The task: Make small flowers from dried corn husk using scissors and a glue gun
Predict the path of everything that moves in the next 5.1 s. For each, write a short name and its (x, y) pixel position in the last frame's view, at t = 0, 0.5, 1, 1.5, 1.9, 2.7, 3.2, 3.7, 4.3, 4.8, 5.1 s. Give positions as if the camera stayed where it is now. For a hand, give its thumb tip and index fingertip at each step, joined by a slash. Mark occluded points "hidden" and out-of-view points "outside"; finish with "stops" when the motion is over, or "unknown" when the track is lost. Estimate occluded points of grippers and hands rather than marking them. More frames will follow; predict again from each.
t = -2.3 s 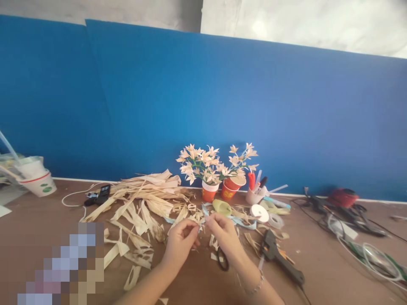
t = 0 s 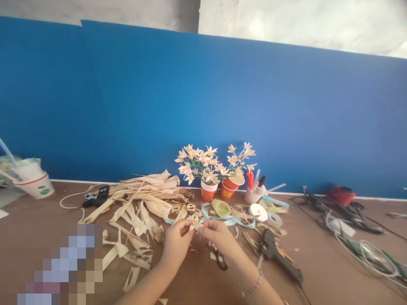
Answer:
small corn husk flower: (196, 225) (195, 224) (200, 233) (202, 233) (202, 235) (197, 228) (197, 228) (199, 232) (199, 229) (199, 227) (197, 225)
left hand: (195, 229)/(196, 226) (195, 227)/(196, 228) (198, 236)/(202, 237) (200, 238)/(201, 242) (200, 240)/(202, 244) (195, 230)/(197, 232) (199, 228)/(198, 233) (199, 235)/(199, 243) (198, 232)/(200, 233) (199, 232)/(200, 226) (194, 231)/(196, 225)
right hand: (196, 227)/(202, 235) (196, 226)/(201, 234) (206, 232)/(199, 230) (207, 230)/(206, 233) (206, 230)/(207, 232) (197, 232)/(204, 235) (199, 232)/(203, 232) (204, 230)/(203, 233) (203, 219)/(204, 230) (203, 227)/(205, 234) (201, 227)/(201, 233)

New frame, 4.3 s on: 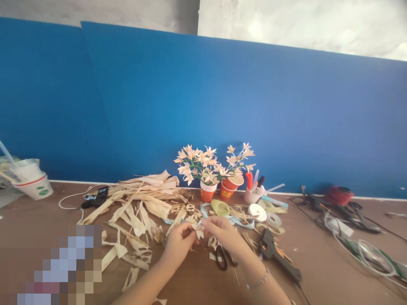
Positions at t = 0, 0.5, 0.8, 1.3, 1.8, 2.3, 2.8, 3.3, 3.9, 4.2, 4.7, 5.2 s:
left hand: (197, 232)/(199, 233) (199, 232)/(199, 227) (193, 231)/(196, 226) (191, 230)/(193, 230) (190, 227)/(191, 229) (190, 228)/(192, 231) (192, 229)/(196, 230) (191, 229)/(196, 230) (196, 229)/(199, 232) (196, 228)/(197, 229) (194, 230)/(198, 232) (192, 230)/(196, 235)
right hand: (202, 219)/(204, 230) (202, 227)/(205, 234) (200, 227)/(200, 233) (201, 226)/(201, 230) (200, 232)/(197, 233) (200, 230)/(198, 234) (199, 232)/(199, 235) (201, 224)/(201, 226) (200, 227)/(202, 231) stops

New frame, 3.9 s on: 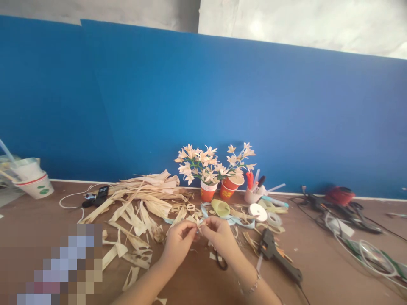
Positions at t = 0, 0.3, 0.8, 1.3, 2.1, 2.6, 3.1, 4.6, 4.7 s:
small corn husk flower: (198, 226) (199, 225) (198, 226) (197, 228) (203, 235) (205, 242) (205, 245) (194, 228) (193, 230)
left hand: (196, 229)/(199, 231) (197, 227)/(197, 229) (194, 229)/(199, 232) (192, 230)/(196, 235) (201, 237)/(202, 241) (204, 243)/(203, 249) (204, 245)/(203, 250) (189, 228)/(192, 233) (189, 229)/(193, 234)
right hand: (200, 226)/(202, 230) (201, 226)/(203, 230) (201, 227)/(202, 231) (200, 228)/(202, 233) (203, 225)/(206, 230) (204, 232)/(207, 237) (199, 229)/(204, 239) (199, 231)/(203, 234) (200, 233)/(201, 235)

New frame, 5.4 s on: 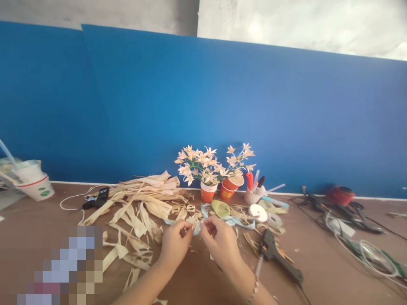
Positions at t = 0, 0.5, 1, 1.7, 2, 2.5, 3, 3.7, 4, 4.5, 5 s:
small corn husk flower: (195, 227) (195, 230) (203, 243) (208, 263) (205, 246) (203, 242) (204, 241) (203, 239) (206, 250) (207, 254) (203, 248)
left hand: (191, 227)/(193, 232) (194, 232)/(196, 238) (203, 246)/(201, 248) (205, 266)/(206, 267) (202, 248)/(202, 251) (204, 245)/(200, 245) (205, 245)/(200, 243) (204, 246)/(199, 242) (205, 254)/(201, 251) (208, 259)/(203, 255) (202, 254)/(199, 254)
right hand: (203, 225)/(204, 230) (204, 229)/(202, 231) (211, 241)/(204, 243) (212, 242)/(208, 249) (213, 227)/(211, 232) (207, 235)/(207, 237) (208, 237)/(209, 238) (206, 225)/(207, 233) (206, 244)/(208, 247) (210, 251)/(207, 251) (202, 246)/(204, 248)

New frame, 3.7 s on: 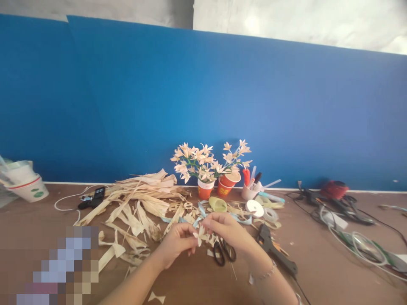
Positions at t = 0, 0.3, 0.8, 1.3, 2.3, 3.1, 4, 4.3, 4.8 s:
small corn husk flower: (200, 236) (203, 247) (204, 250) (200, 245) (197, 265) (197, 239) (196, 232) (197, 228) (192, 221)
left hand: (201, 242)/(196, 238) (202, 251)/(198, 248) (204, 255)/(200, 251) (199, 251)/(196, 250) (196, 269)/(198, 268) (198, 247)/(196, 241) (200, 233)/(195, 233) (198, 233)/(194, 235) (193, 222)/(194, 226)
right hand: (202, 222)/(204, 230) (203, 241)/(205, 243) (207, 248)/(204, 247) (198, 243)/(201, 244) (195, 257)/(196, 259) (200, 234)/(204, 238) (200, 234)/(202, 238) (201, 232)/(203, 233) (203, 233)/(202, 237)

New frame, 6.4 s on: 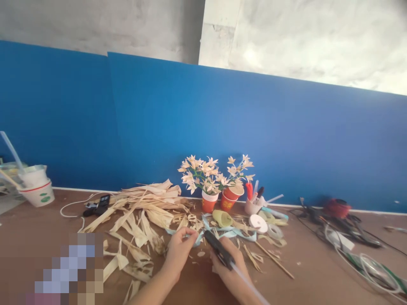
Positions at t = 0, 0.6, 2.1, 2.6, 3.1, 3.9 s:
small corn husk flower: hidden (199, 236) (198, 235) (199, 242) (192, 225) (191, 227)
black hot glue gun: (220, 251) (219, 255) (220, 253) (224, 260) (281, 261) (282, 270)
right hand: (212, 252)/(214, 258) (215, 256)/(217, 261) (217, 255)/(218, 260) (219, 261)/(221, 265) (287, 272)/(285, 266) (207, 254)/(198, 249)

